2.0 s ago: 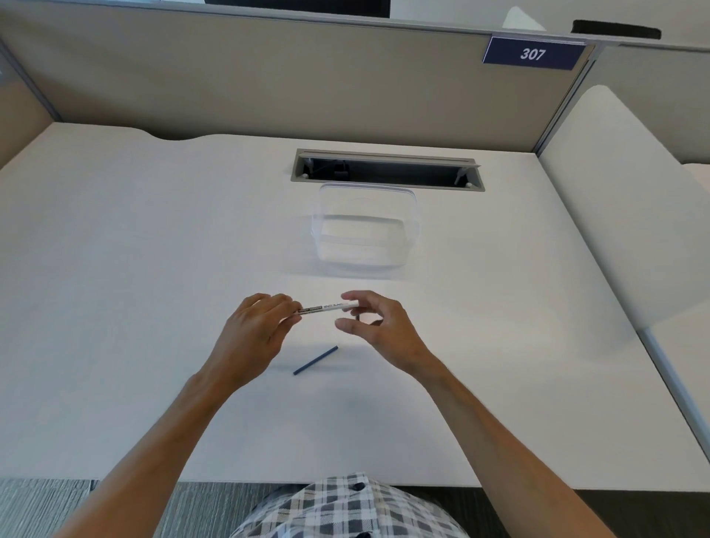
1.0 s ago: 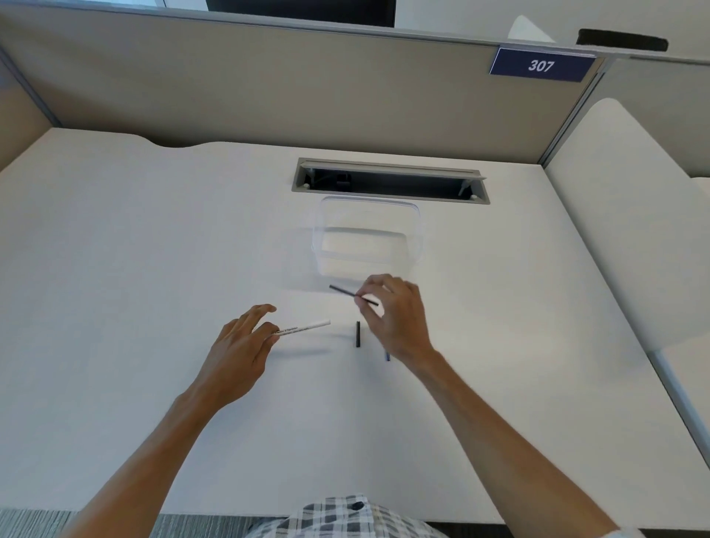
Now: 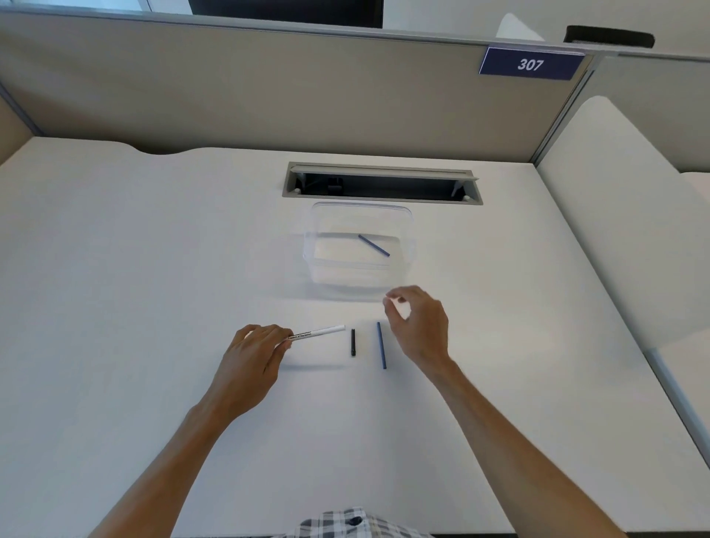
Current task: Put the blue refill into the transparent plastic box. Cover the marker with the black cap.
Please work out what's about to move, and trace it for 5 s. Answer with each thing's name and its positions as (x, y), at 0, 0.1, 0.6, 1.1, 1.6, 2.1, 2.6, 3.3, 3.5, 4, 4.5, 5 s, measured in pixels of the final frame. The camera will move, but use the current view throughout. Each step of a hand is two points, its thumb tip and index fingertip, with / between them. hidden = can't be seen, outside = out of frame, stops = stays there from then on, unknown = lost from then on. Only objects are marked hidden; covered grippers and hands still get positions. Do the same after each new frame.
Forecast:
white marker body: (302, 335) (303, 337) (308, 336) (319, 329) (319, 329) (322, 332) (327, 336) (329, 334) (331, 332) (333, 333) (331, 332) (320, 329)
blue refill: (382, 345) (382, 345) (383, 345) (401, 337) (398, 340) (400, 337) (399, 343) (386, 334) (387, 328) (386, 326) hidden hidden
left hand: (283, 342)/(287, 344) (283, 344)/(288, 345) (286, 344)/(293, 343) (295, 338)/(303, 335) (297, 336)/(304, 334) (301, 338)/(307, 336) (304, 341)/(310, 340) (308, 342)/(314, 340) (311, 342)/(317, 340) (314, 341)/(318, 341) (311, 341)/(317, 340) (301, 338)/(307, 339)
right hand: (390, 304)/(389, 303) (388, 324)/(390, 319) (386, 343)/(385, 346) (402, 333)/(400, 333) (400, 334)/(398, 333) (401, 334)/(399, 333) (398, 338)/(394, 339) (389, 329)/(397, 327) (387, 326)/(391, 325) (386, 320)/(390, 317) (384, 324)/(375, 319) (355, 346)/(362, 341)

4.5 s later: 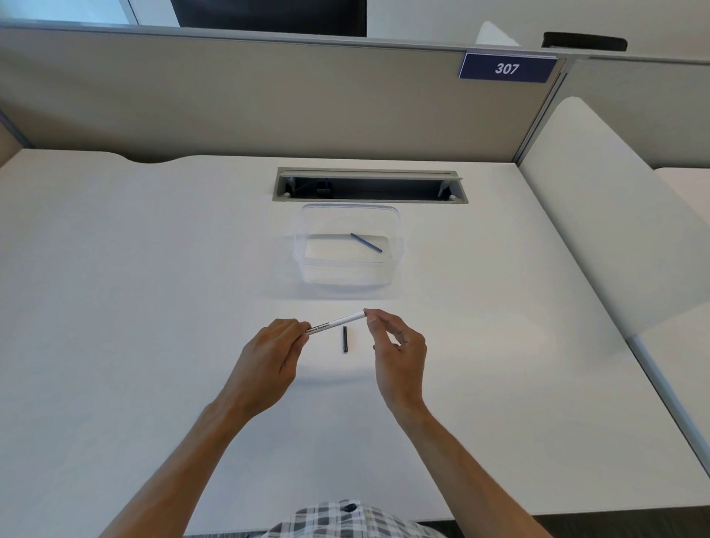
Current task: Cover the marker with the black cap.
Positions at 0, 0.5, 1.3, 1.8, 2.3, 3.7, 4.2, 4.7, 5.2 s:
white marker body: (322, 327) (311, 325) (306, 322) (313, 319) (318, 320) (332, 324) stops
black cap: (345, 339) (345, 339) (367, 324) (386, 308) (378, 312) (382, 324) stops
left hand: (303, 336)/(309, 335) (292, 334)/(299, 335) (284, 331)/(293, 330) (293, 327)/(300, 327) (297, 329)/(305, 326) (306, 330)/(314, 325) (305, 330)/(314, 325) (306, 327)/(314, 321) (305, 323)/(313, 318)
right hand: (373, 318)/(364, 313) (346, 342)/(353, 337) (376, 332)/(374, 334) (399, 312)/(394, 308) (391, 316)/(385, 312) (384, 311)/(382, 334) (385, 323)/(382, 325) (388, 313)/(382, 339) (387, 323)/(383, 330)

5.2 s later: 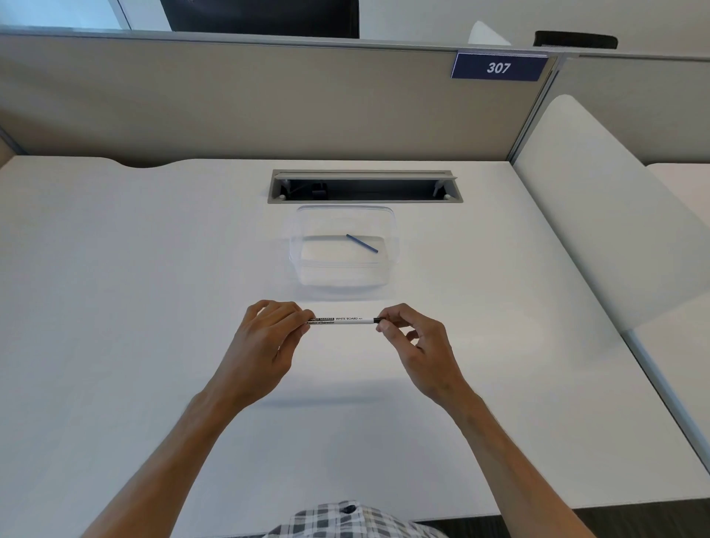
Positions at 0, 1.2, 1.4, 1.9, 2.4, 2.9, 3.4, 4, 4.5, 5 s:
right hand: (383, 323)/(379, 331) (381, 311)/(377, 333) (384, 303)/(378, 337) (377, 318)/(377, 329) (379, 320)/(376, 340) (381, 314)/(388, 345) (374, 310)/(384, 348) (378, 315)/(380, 330) (373, 312)/(382, 343) (377, 316)/(379, 332)

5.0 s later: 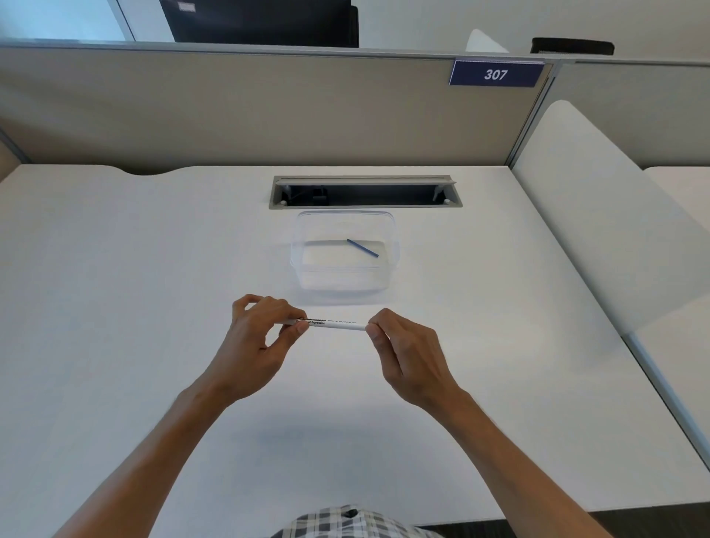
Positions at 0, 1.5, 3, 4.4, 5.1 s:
white marker body: (319, 323) (318, 312) (349, 328) hidden hidden
left hand: (304, 321)/(304, 323) (298, 307)/(300, 313) (344, 349)/(349, 337) (295, 357)/(281, 327) (295, 356)/(280, 326)
right hand: (377, 320)/(379, 336) (370, 304)/(383, 336) (373, 269)/(370, 305) (361, 304)/(369, 315) (359, 301)/(365, 316)

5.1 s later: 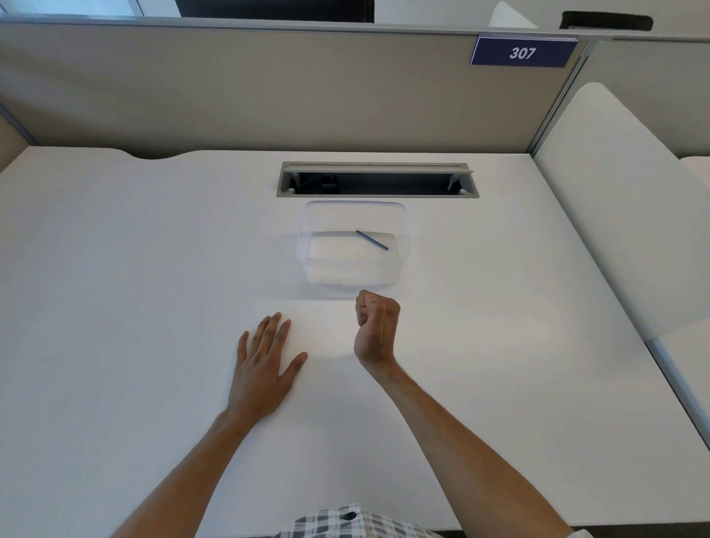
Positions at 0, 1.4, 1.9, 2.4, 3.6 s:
white marker body: hidden (373, 324) (367, 350) (355, 353) (354, 365)
black cap: hidden (414, 335) (395, 381) hidden (356, 407)
right hand: (367, 301)/(373, 317) (392, 326)/(385, 326) (375, 365)/(378, 365) (361, 374)/(369, 383) (347, 337)/(361, 357)

